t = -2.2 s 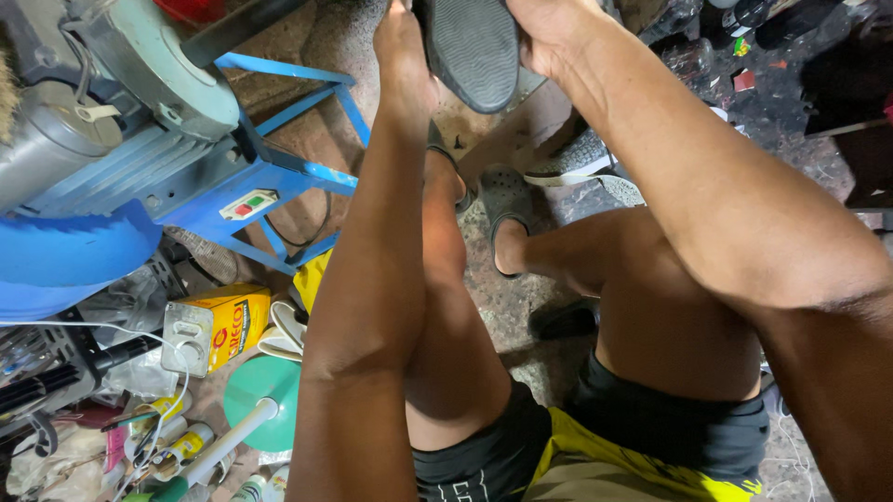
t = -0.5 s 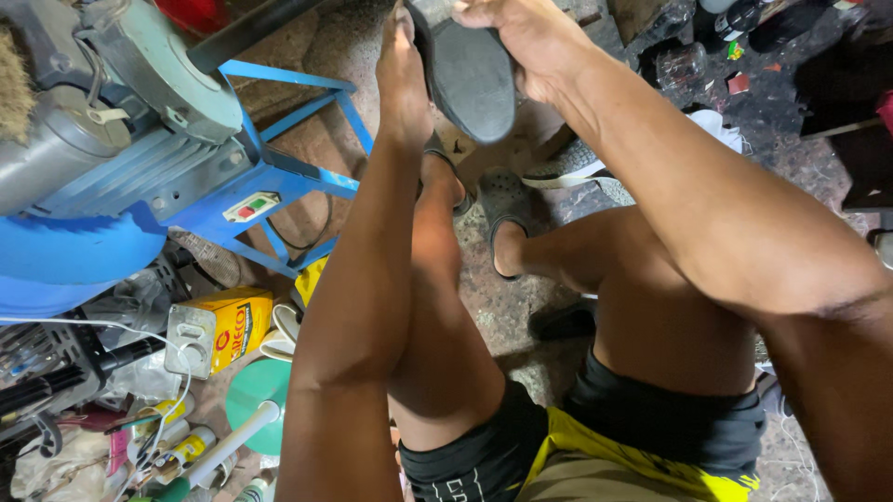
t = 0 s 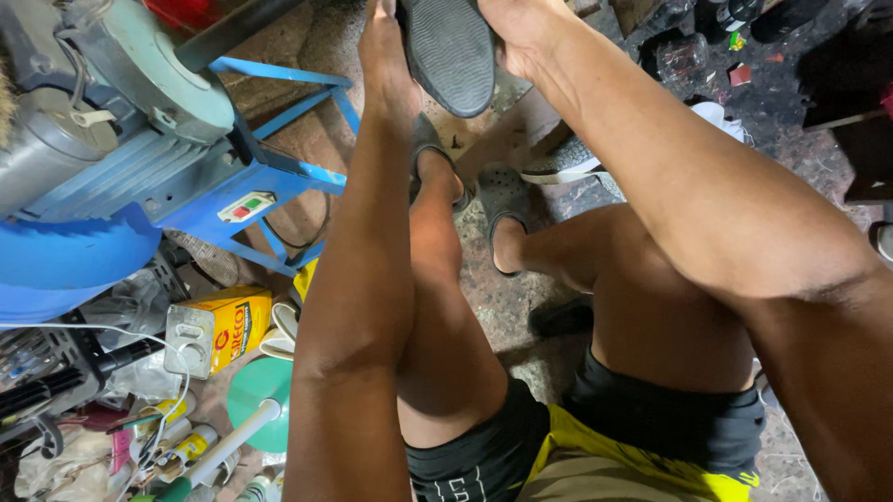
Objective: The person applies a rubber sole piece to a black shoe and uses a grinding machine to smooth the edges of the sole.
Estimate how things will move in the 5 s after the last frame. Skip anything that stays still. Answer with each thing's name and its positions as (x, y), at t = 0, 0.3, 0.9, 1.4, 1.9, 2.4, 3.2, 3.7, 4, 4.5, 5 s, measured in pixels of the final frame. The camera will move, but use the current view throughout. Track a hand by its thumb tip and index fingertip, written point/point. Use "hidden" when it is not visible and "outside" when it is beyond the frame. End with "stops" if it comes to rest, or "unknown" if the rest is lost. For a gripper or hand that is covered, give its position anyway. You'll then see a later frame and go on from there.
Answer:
black shoe: (448, 45) (453, 52) (453, 70) (453, 44) (444, 51) (446, 62) (476, 76) (485, 75) (481, 75) (478, 73) (467, 69)
left hand: outside outside (378, 17)/outside outside (375, 13)/outside (375, 20)/outside (416, 31)/outside (425, 24)/(417, 12) (442, 34)/(429, 4) (441, 26)/(438, 6) (425, 31)/(425, 4)
right hand: outside outside/(440, 2) (446, 18)/(442, 14) outside outside/(431, 6) (439, 10)/(437, 16) (485, 75)/(460, 32) (492, 78)/(468, 32) (486, 78)/(462, 31) (482, 81)/(462, 31) (468, 37)/(458, 31)

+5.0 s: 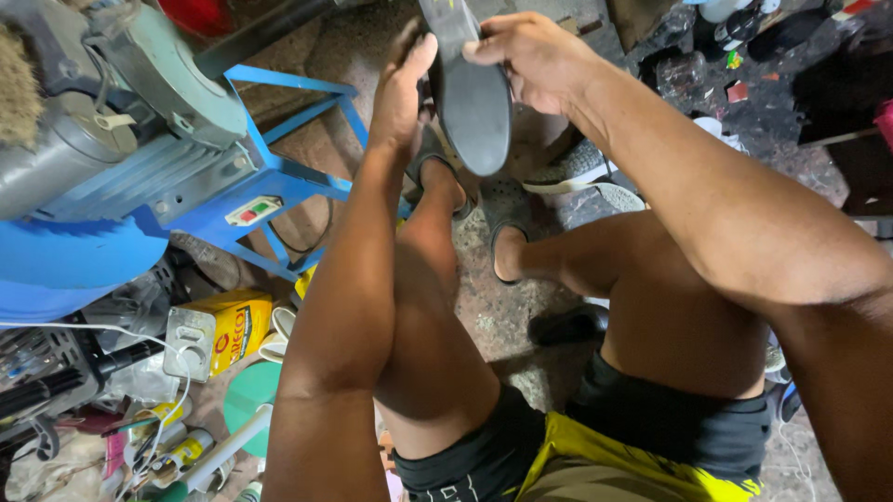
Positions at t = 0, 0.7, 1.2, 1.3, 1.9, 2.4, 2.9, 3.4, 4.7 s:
black shoe: (467, 79) (461, 65) (468, 85) (466, 81) (465, 79) (466, 95) (446, 79) (446, 72) (455, 79)
left hand: (427, 42)/(426, 16) (413, 31)/(412, 2) (441, 42)/(452, 38) (441, 37)/(457, 35) (440, 44)/(439, 27) (457, 87)/(465, 51) (422, 51)/(422, 41) (432, 58)/(426, 20) (430, 22)/(437, 33)
right hand: (468, 48)/(459, 42) (465, 15)/(459, 19) (454, 85)/(483, 15) (451, 81)/(479, 8) (449, 100)/outside (474, 82)/(477, 22) (442, 33)/(453, 22) (447, 44)/(453, 27) (483, 71)/(478, 30)

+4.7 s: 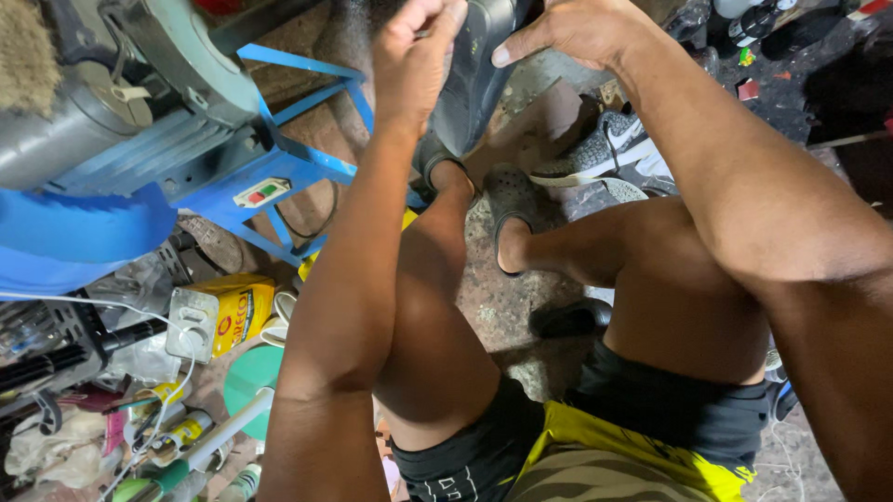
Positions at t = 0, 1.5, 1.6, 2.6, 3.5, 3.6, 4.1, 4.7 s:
black shoe: (474, 67) (534, 82) (548, 81) (573, 95) (548, 87) (550, 94) (318, 200) (275, 238)
left hand: (453, 7)/(459, 19) (554, 58)/(509, 65) (556, 57)/(511, 73) (573, 76)/outside (550, 95)/(533, 14) (570, 100)/(539, 24) (275, 186)/(301, 192) (243, 218)/(259, 236)
right hand: (503, 60)/(500, 18) (576, 75)/outside (586, 71)/outside unknown

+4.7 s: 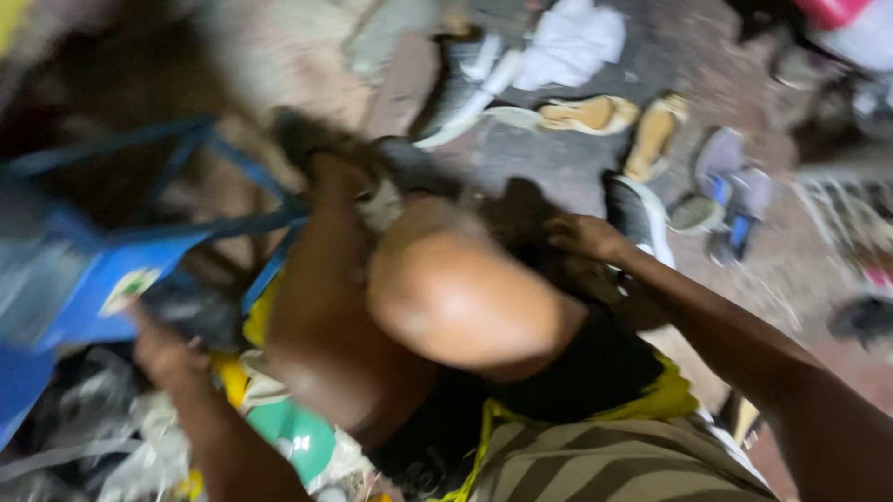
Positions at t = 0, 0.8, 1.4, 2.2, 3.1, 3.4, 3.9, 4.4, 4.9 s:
black shoe: (188, 307) (186, 333) (247, 195) hidden hidden hidden hidden hidden hidden
black rubber heel piece: hidden hidden hidden hidden (52, 276) (128, 186) outside outside outside
left hand: (141, 305)/(171, 311) (97, 343)/(129, 315) (72, 254)/(123, 185) (144, 276)/(150, 262) outside outside/(29, 95) (156, 8)/outside outside (146, 9)/outside
right hand: (551, 243)/(546, 226) (524, 252)/(522, 236) (324, 269)/(270, 157) (551, 205)/(557, 189) (93, 327)/outside (127, 219)/(122, 168) (173, 4)/outside outside outside

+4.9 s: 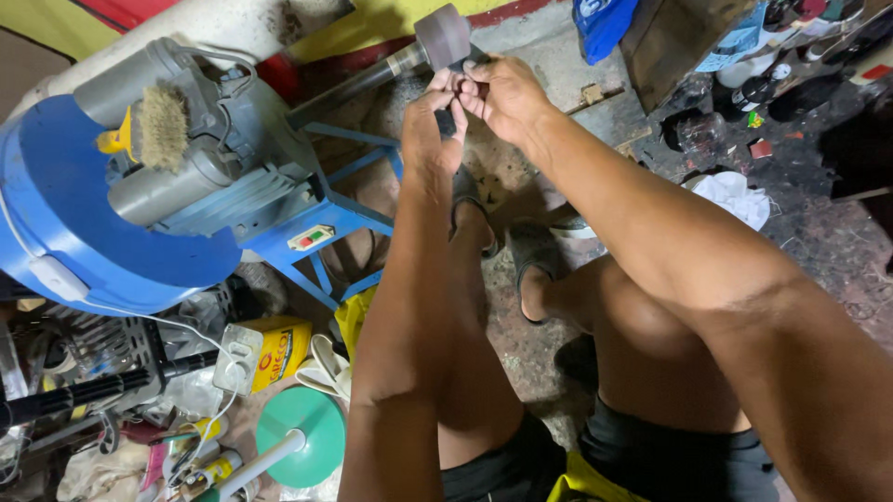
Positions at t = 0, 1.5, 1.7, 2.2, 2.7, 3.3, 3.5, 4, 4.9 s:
left hand: (447, 94)/(452, 65) (448, 78)/(451, 74) (452, 87)/(457, 89) (451, 72)/(452, 63) (457, 92)/(461, 84) (445, 70)/(448, 64) (449, 77)/(453, 72) (452, 84)/(455, 76) (461, 79)/(459, 73)
right hand: (472, 68)/(466, 68) (473, 63)/(463, 58) (478, 77)/(470, 73) (473, 59)/(470, 45) (490, 73)/(479, 75) (471, 59)/(471, 53) (482, 64)/(478, 58) (485, 76)/(472, 68) (479, 77)/(468, 68)

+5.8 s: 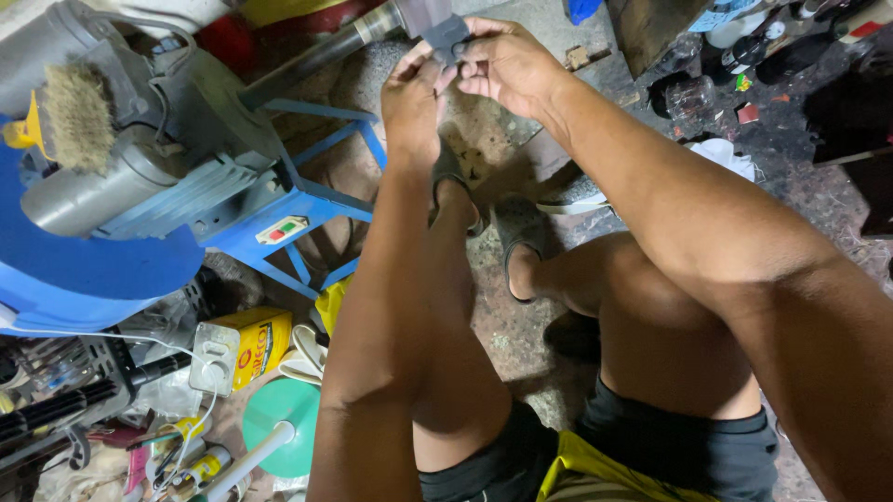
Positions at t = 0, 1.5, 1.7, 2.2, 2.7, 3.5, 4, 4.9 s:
black rubber heel piece: (446, 36) (452, 36) (449, 40) (444, 50) (441, 37) (441, 41) (443, 35) (421, 74)
black rubber heel piece: hidden (435, 106) (435, 105) (426, 125) (429, 99) (436, 108) (433, 94) (420, 114)
left hand: (438, 58)/(437, 46) (431, 62)/(442, 37) (439, 62)/(445, 37) (430, 77)/(438, 53) (422, 62)/(428, 46) (436, 59)/(435, 42) (430, 46)/(428, 35) (407, 73)/(433, 62)
right hand: (462, 51)/(453, 40) (486, 34)/(473, 33) (477, 47)/(453, 42) (470, 53)/(447, 45) (467, 24)/(459, 18) (463, 49)/(446, 42) (455, 35)/(459, 27) (423, 128)/(424, 99)

